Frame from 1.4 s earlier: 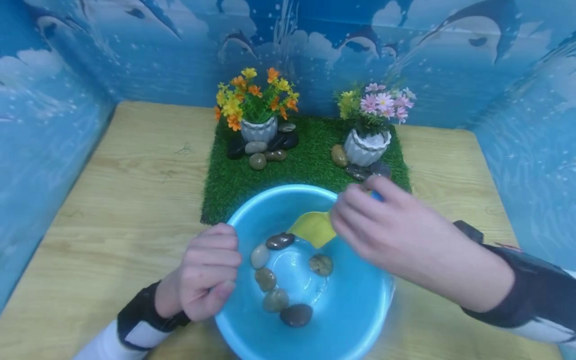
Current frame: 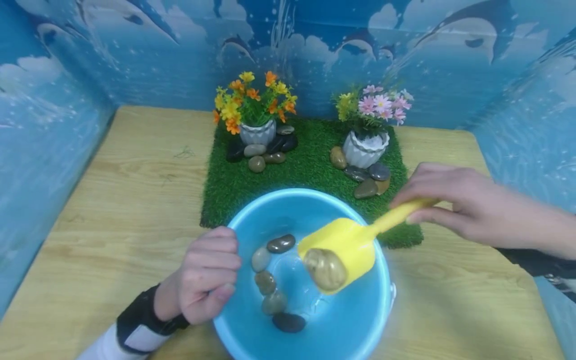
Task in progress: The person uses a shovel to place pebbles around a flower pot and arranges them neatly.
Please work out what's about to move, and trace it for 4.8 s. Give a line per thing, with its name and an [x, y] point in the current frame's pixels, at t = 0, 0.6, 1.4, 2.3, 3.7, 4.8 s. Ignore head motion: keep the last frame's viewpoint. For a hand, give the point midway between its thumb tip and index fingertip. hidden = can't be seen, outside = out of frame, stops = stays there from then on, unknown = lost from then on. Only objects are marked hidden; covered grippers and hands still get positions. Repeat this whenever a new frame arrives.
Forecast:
yellow plastic shovel: [356, 243] [432, 172] [419, 151] [368, 204] [285, 256] [283, 284]
tan mottled pebble: [326, 268] [402, 172] [386, 157] stops
whitish round pebble: [261, 259] [261, 259] [261, 259] [261, 259] [256, 271] [253, 298]
right hand: [397, 214] [472, 164] [450, 148] [415, 194] [321, 248] [317, 259]

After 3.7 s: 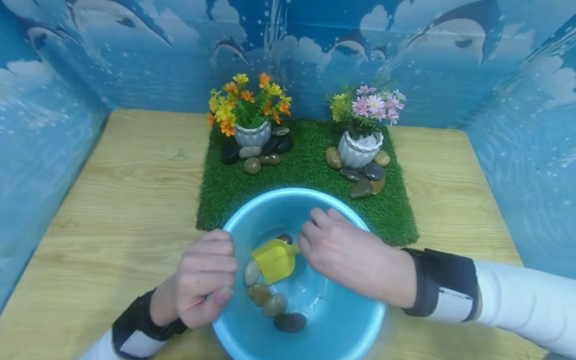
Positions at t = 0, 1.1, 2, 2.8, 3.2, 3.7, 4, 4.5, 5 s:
yellow plastic shovel: [282, 257] [279, 285] [331, 253] [367, 179] [364, 187] [367, 187] [344, 218] [307, 257] [277, 265]
whitish round pebble: [252, 272] [249, 299] [298, 252] [351, 168] [350, 173] [339, 179] stops
glossy brown elongated pebble: [283, 239] [283, 239] [283, 239] [283, 239] [283, 239] [283, 239] [283, 239] [283, 239] [256, 253]
right hand: [317, 248] [313, 259] [377, 232] [399, 185] [392, 195] [404, 196] [403, 228] [348, 265] [321, 263]

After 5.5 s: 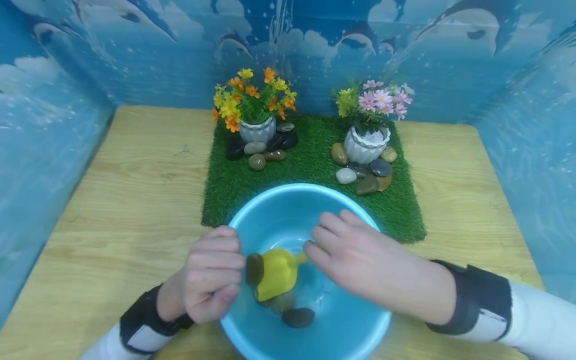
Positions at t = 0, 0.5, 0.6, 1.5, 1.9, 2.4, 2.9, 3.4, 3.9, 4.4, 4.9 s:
yellow plastic shovel: [283, 269] [305, 289] [312, 289] [409, 175] [408, 176] [362, 209] [305, 250] [297, 281] [290, 288] [301, 278] [290, 285]
glossy brown elongated pebble: [255, 270] [270, 315] [275, 315] [382, 165] [366, 169] stops
grey-green round pebble: [283, 303] [283, 303] [283, 303] [283, 303] [283, 303] [283, 303] [283, 303] [281, 304] [281, 303] [281, 303] [270, 307]
right hand: [317, 257] [349, 261] [361, 261] [449, 183] [444, 184] unknown

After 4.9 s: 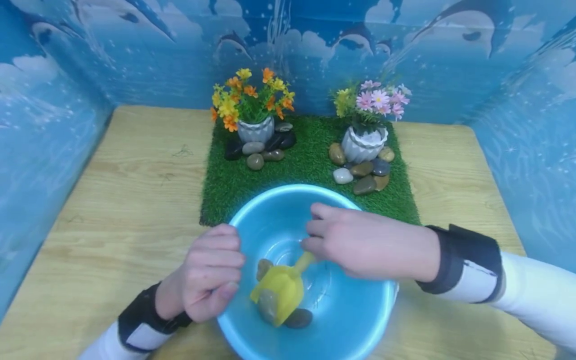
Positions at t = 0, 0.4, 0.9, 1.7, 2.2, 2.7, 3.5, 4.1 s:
yellow plastic shovel: [287, 283] [301, 287] [375, 193] [389, 169] [395, 159] [327, 254] [295, 290] [308, 288]
grey-green round pebble: [267, 305] [264, 313] [332, 193] [358, 158] [353, 160] [348, 162] stops
dark flat oval pebble: [298, 318] [298, 318] [298, 318] [298, 318] [298, 318] [298, 318] [283, 317] [280, 329]
right hand: [315, 256] [339, 250] [429, 181] [426, 169] [445, 155] [347, 241] [314, 258] [342, 252]

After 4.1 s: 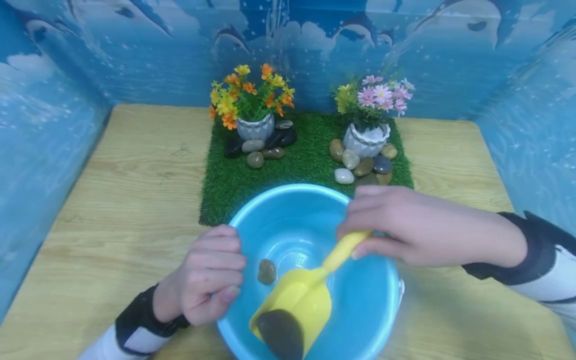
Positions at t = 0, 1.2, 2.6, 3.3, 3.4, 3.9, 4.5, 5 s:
yellow plastic shovel: [310, 290] [427, 166] [305, 260] [285, 274] [285, 276] [286, 257] [296, 259] [284, 280]
dark flat oval pebble: [281, 334] [395, 158] [384, 157] stops
small light brown pebble: [266, 272] [266, 272] [266, 272] [266, 272] [266, 272] [266, 272] [264, 271] [258, 294]
right hand: [344, 253] [467, 167] [345, 249] [326, 258] [325, 259] [320, 248] [330, 252] [320, 270]

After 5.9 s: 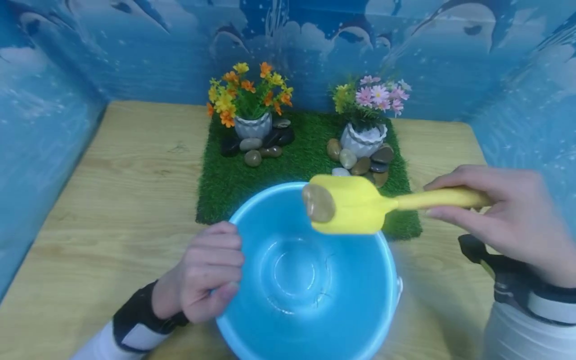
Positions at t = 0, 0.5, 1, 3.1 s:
yellow plastic shovel: [371, 205] [404, 167] [420, 163] [440, 200]
small light brown pebble: [319, 203] [365, 152] [386, 153] [388, 186]
right hand: [423, 204] [447, 174] [455, 171] [462, 228]

